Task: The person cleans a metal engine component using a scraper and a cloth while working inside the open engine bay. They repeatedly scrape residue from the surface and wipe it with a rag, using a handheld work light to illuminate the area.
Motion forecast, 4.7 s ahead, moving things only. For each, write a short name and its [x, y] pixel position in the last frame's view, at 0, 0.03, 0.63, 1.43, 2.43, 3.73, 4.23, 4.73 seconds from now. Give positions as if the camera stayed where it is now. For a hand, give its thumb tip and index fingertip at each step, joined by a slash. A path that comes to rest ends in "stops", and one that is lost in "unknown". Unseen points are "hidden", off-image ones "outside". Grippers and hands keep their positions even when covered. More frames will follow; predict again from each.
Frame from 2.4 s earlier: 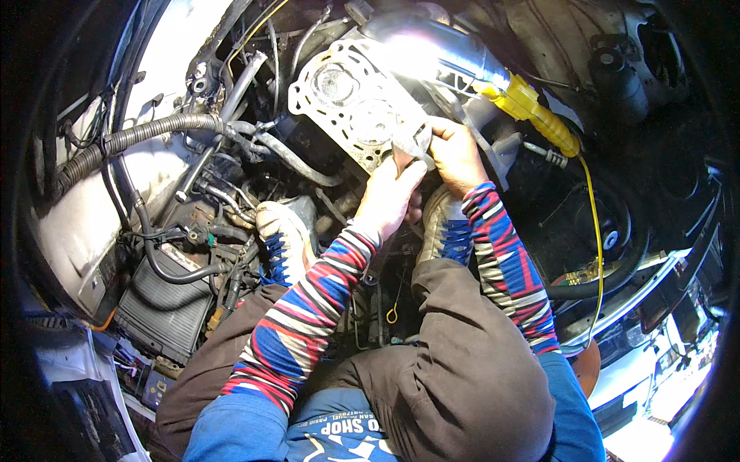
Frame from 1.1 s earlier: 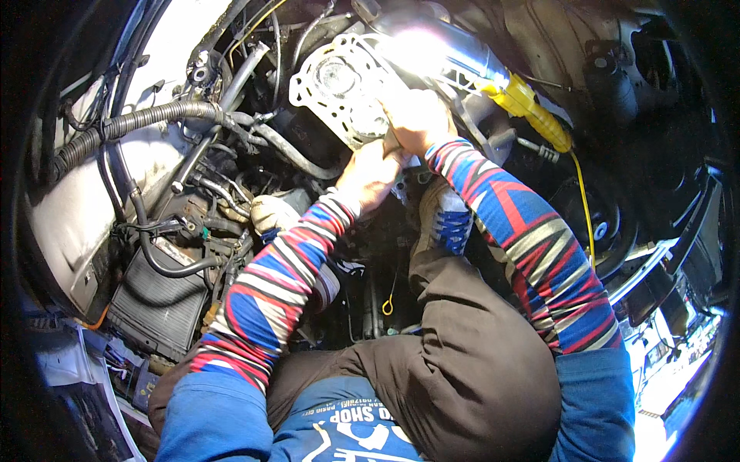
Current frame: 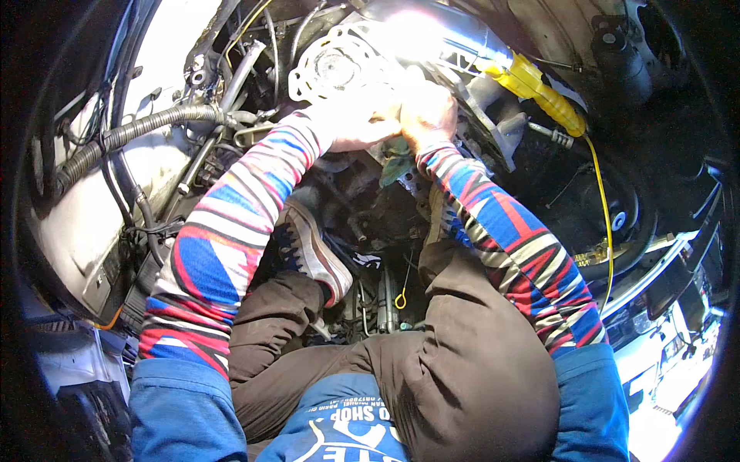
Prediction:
adjustable wrench: [382, 118] [383, 117] [384, 123] [429, 155] [429, 131] [437, 138] [435, 137] [429, 139]
left hand: [400, 125]/[391, 115] [398, 126]/[387, 119] [398, 147]/[400, 111] [416, 182]/[409, 153] [416, 159]/[410, 140] [426, 158]/[419, 140] [421, 158]/[416, 140] [421, 151]/[414, 138]
right hand: [404, 90]/[407, 94] [403, 88]/[406, 94] [432, 116]/[418, 98] [428, 113]/[430, 107] stops

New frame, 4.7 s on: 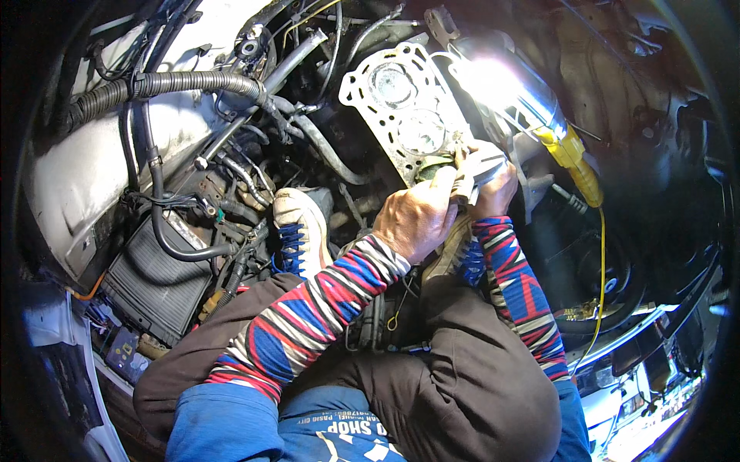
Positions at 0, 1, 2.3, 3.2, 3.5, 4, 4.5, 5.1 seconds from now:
adjustable wrench: [466, 184] [392, 189] [434, 167] [427, 159] [426, 157] [425, 149] [423, 144] [424, 140]
left hand: [456, 193]/[453, 178] [408, 177]/[403, 184] [447, 175]/[440, 168] [438, 168]/[434, 163] [436, 169]/[439, 156] [430, 160]/[436, 140] [429, 155]/[441, 131] [427, 151]/[439, 131]
right hand: [468, 156]/[468, 149] [476, 180]/[479, 165] [441, 132]/[447, 127] [430, 125]/[420, 104] [429, 121]/[431, 111] [436, 122]/[440, 117] [435, 122]/[441, 119] [443, 125]/[445, 122]

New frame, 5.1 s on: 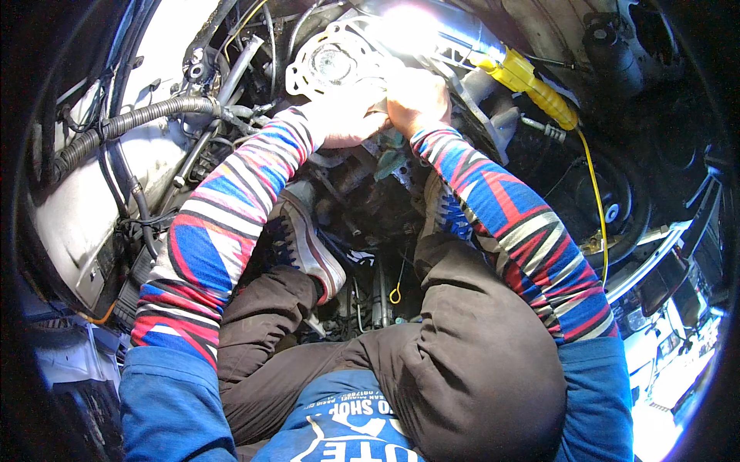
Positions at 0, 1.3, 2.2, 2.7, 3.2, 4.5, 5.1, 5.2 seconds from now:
adjustable wrench: [378, 107] [404, 140] [405, 148] [407, 150] [404, 147] [383, 126] [379, 116] [378, 117]
left hand: [382, 117]/[392, 95] [420, 155]/[417, 154] [426, 139]/[431, 148] [424, 139]/[430, 148] [419, 139]/[424, 141] [399, 134]/[398, 134] [385, 134]/[388, 125] [386, 126]/[382, 118]
right hand: [393, 88]/[396, 86] [432, 94]/[422, 83] [365, 106]/[369, 98] [368, 98]/[379, 96] [375, 100]/[371, 87] [389, 88]/[394, 85] [396, 84]/[399, 80] [396, 84]/[400, 80]

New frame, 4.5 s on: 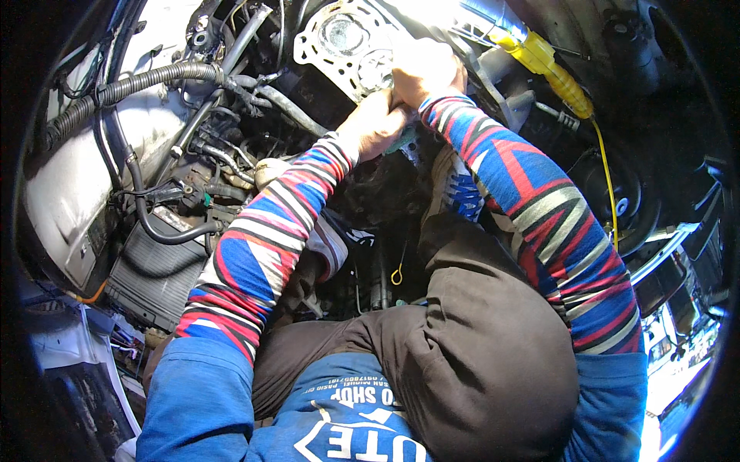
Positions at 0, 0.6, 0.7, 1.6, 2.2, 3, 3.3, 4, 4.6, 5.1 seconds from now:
adjustable wrench: [393, 100] [389, 91] [388, 91] [397, 91] [391, 107] [382, 83] [397, 82] [384, 88] [410, 105] [410, 106]
left hand: [410, 109]/[409, 109] [395, 108]/[398, 100] [397, 100]/[393, 92] [413, 105]/[411, 105] [412, 109]/[408, 122] [392, 94]/[394, 79] [401, 93]/[400, 75] [395, 106]/[391, 94] [418, 117]/[413, 100] [421, 115]/[412, 106]
right hand: [401, 62]/[406, 61] [408, 59]/[412, 56] [408, 59]/[413, 56] [409, 63]/[414, 57] [392, 66]/[396, 63] [392, 56]/[404, 58] [418, 70]/[421, 63] [427, 83]/[423, 73] [428, 85]/[426, 79] [431, 84]/[430, 83]

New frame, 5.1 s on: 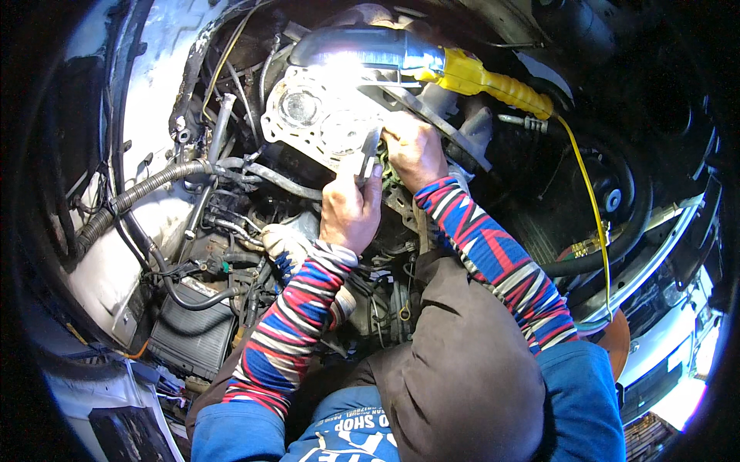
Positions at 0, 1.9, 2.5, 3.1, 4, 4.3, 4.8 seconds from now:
adjustable wrench: [367, 163] [380, 186] [392, 164] [387, 160] [383, 155] [385, 152] [381, 157]
left hand: [378, 169]/[369, 163] [397, 186]/[390, 186] [410, 173]/[404, 169] [406, 166]/[406, 173] [394, 160]/[396, 160] [399, 157]/[401, 159] [401, 155]/[401, 157]
right hand: [387, 132]/[387, 130] [412, 128]/[405, 114] [391, 128]/[371, 109] [379, 122]/[381, 122] [385, 123]/[378, 120] [387, 120]/[380, 115] [366, 134]/[364, 119]

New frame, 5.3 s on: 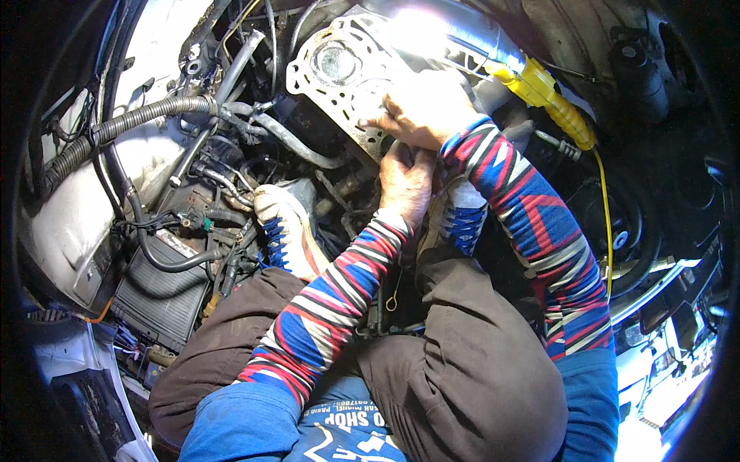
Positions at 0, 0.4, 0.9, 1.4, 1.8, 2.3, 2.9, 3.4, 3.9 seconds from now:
adjustable wrench: [410, 151] [405, 145] [395, 141] [387, 127] [384, 114] [382, 110] [392, 146] [395, 148] [405, 138]
left hand: [429, 145]/[430, 144] [422, 146]/[420, 140] [410, 146]/[406, 132] [400, 141]/[403, 116] [391, 128]/[398, 100] [387, 131]/[400, 103] [387, 170]/[381, 143] [403, 169]/[392, 159] [406, 157]/[400, 137]
right hand: [367, 117]/[396, 105] [381, 109]/[368, 96] [389, 107]/[372, 85] [389, 93]/[393, 85] [399, 86]/[404, 85] [389, 93]/[403, 87] [424, 123]/[411, 107] [428, 118]/[422, 109] [428, 116]/[425, 113]

